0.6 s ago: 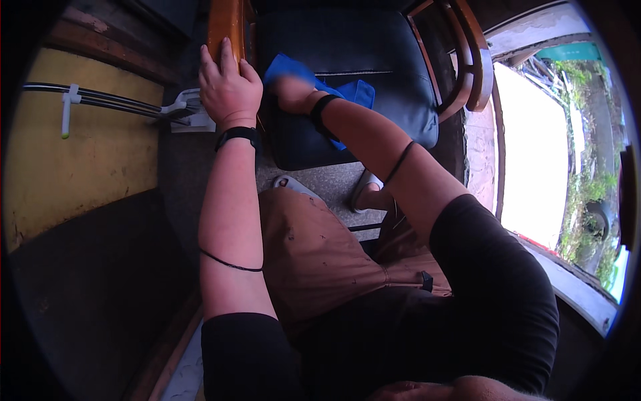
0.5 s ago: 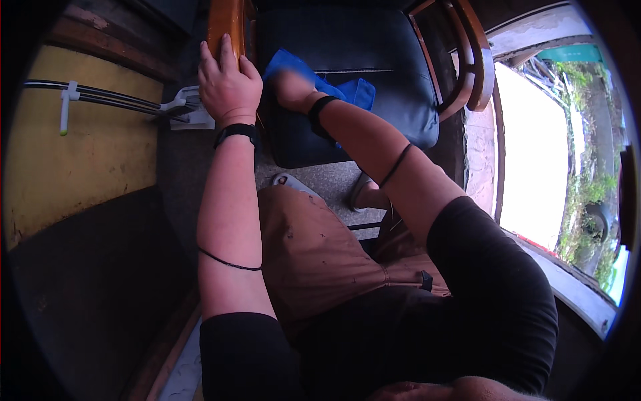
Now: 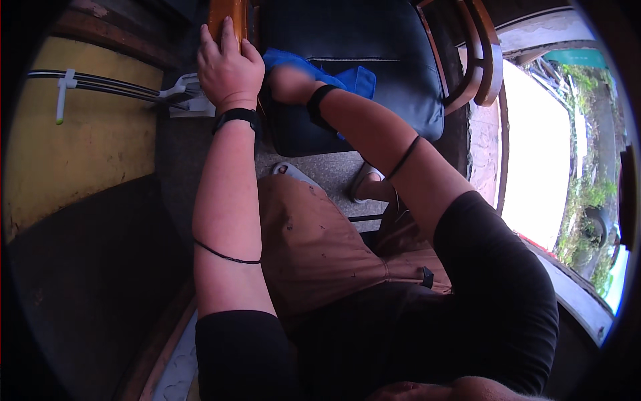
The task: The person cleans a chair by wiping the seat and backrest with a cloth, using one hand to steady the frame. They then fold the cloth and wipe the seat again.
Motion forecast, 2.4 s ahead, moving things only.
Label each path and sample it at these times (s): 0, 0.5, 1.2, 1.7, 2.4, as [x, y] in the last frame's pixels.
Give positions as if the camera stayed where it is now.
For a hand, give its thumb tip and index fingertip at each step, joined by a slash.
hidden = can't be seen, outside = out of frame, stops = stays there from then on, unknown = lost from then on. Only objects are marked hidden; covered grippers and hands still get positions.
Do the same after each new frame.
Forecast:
blue cleaning cloth: [322, 76] [324, 76] [332, 77] [352, 86] [345, 114]
right hand: [277, 86]/[269, 81] [280, 84]/[273, 79] [287, 85]/[273, 78] [331, 107]/[317, 96] [315, 145]/[303, 129]

